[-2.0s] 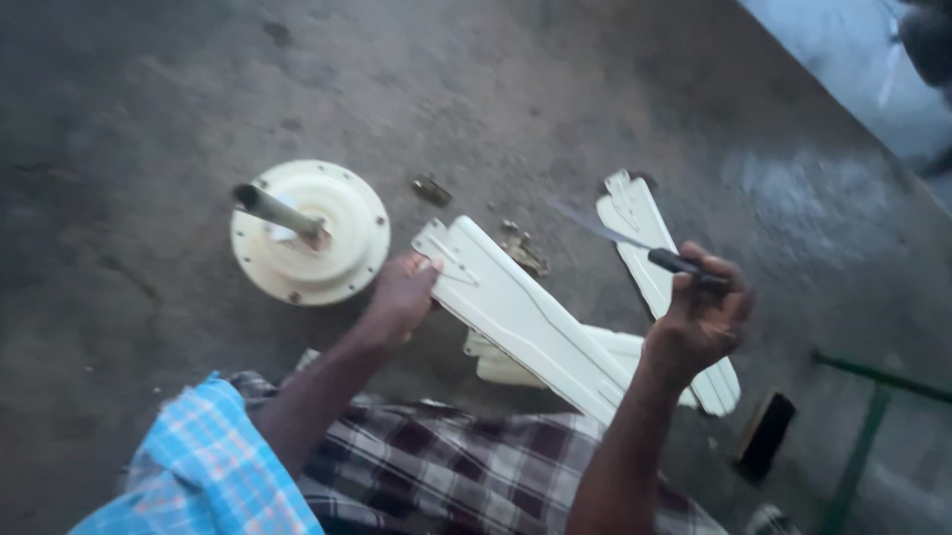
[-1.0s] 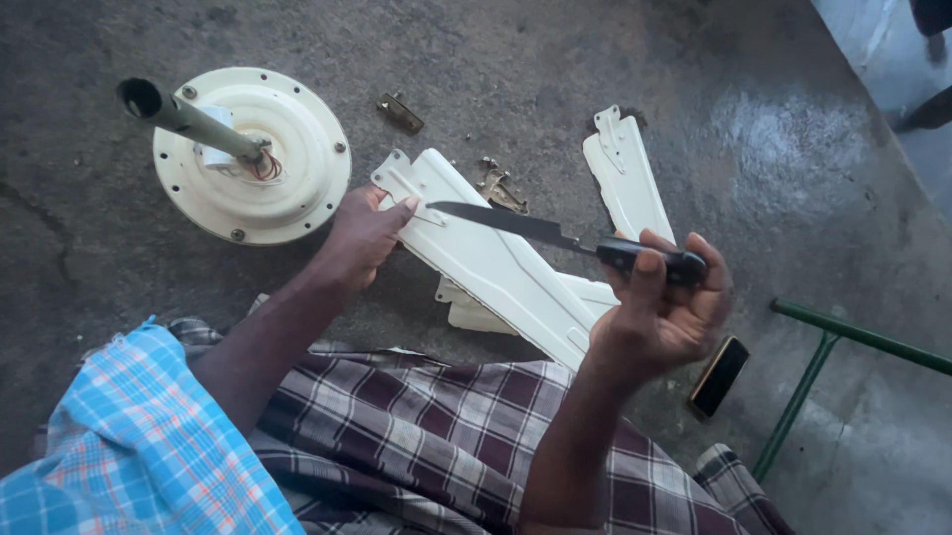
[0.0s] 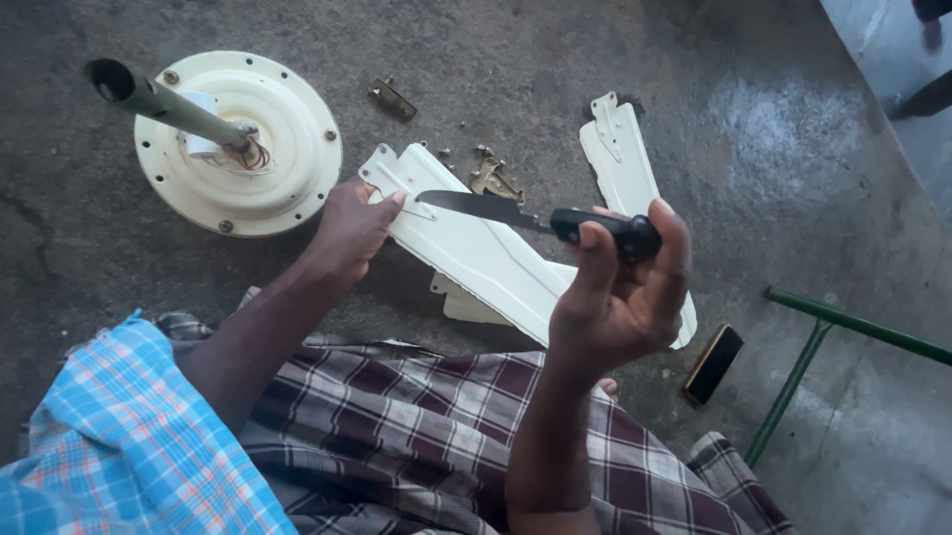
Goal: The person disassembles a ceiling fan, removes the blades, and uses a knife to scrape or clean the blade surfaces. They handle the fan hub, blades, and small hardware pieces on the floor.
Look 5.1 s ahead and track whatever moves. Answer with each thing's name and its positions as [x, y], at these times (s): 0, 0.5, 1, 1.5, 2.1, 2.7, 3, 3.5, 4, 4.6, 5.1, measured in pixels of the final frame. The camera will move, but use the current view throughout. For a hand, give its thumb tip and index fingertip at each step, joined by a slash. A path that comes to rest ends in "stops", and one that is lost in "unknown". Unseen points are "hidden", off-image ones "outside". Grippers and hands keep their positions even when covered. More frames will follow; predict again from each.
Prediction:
kitchen knife with black handle: [537, 220] [553, 209] [545, 202] [548, 200] [555, 207] [559, 209] [557, 210] [563, 204] [616, 191] [551, 161] [546, 159]
left hand: [404, 195]/[405, 187] [407, 194]/[408, 184] [405, 197]/[408, 191] [409, 199]/[412, 193] [406, 200]/[408, 196] [408, 201]/[410, 196] [401, 204]/[406, 195] [404, 201]/[409, 192] [407, 202]/[411, 195] [404, 195]/[413, 205] [412, 194]/[419, 199]
right hand: [595, 228]/[656, 215] [629, 210]/[670, 189] [617, 209]/[662, 163] [633, 206]/[674, 169] [634, 211]/[685, 166] [621, 195]/[684, 172] [620, 203]/[683, 161] [635, 205]/[696, 164] [695, 232]/[734, 225] [588, 218]/[593, 218] [458, 210]/[463, 205]

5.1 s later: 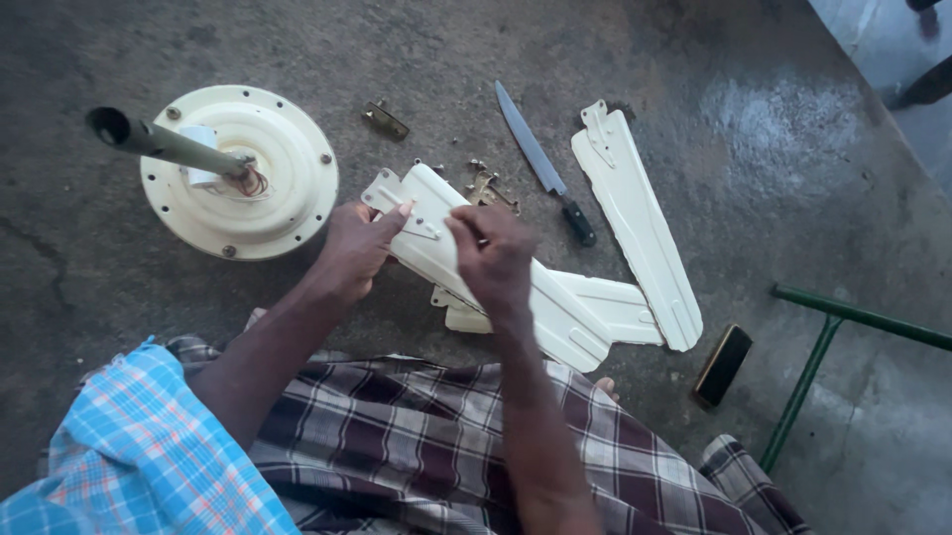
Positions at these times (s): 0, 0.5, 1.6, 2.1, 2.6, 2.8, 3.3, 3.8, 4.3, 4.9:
kitchen knife with black handle: [544, 166] [544, 166] [544, 166] [544, 166] [544, 166] [544, 166] [544, 166] [544, 168] [556, 168] [622, 192]
cream ceiling fan blade: [485, 267] [482, 271] [501, 280] [486, 266] stops
right hand: [453, 220]/[457, 216] [409, 226]/[416, 226] [415, 226]/[421, 224] [429, 229]/[430, 223] [421, 233]/[427, 232] [416, 233]/[427, 236] [428, 236]/[433, 233] [557, 224]/[577, 201] [577, 230]/[593, 214] [668, 209]/[706, 193]

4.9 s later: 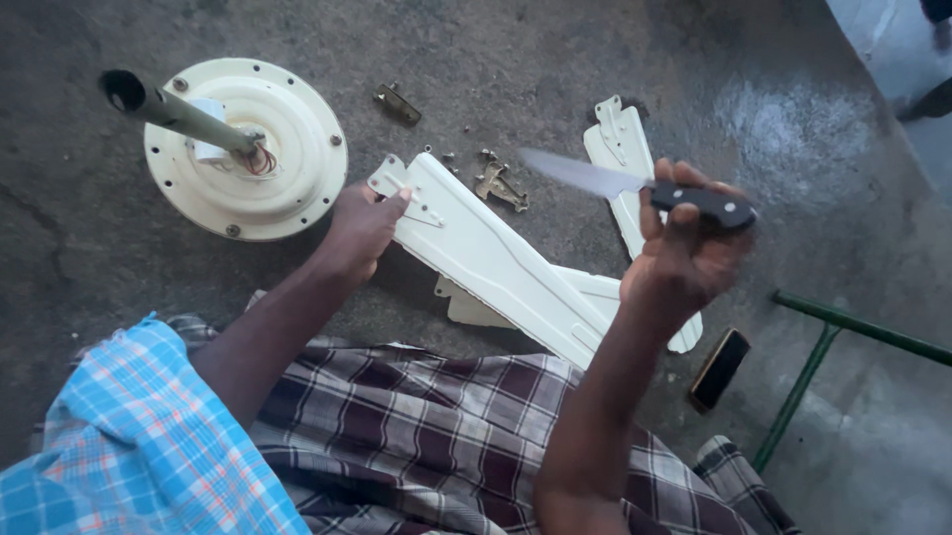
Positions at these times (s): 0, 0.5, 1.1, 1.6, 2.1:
kitchen knife with black handle: [637, 186] [556, 222] [547, 219] stops
left hand: [408, 193]/[412, 194] [413, 199]/[413, 188] [416, 207]/[412, 188] stops
right hand: [682, 206]/[721, 191] [617, 230]/[695, 206] [607, 232]/[674, 207] stops

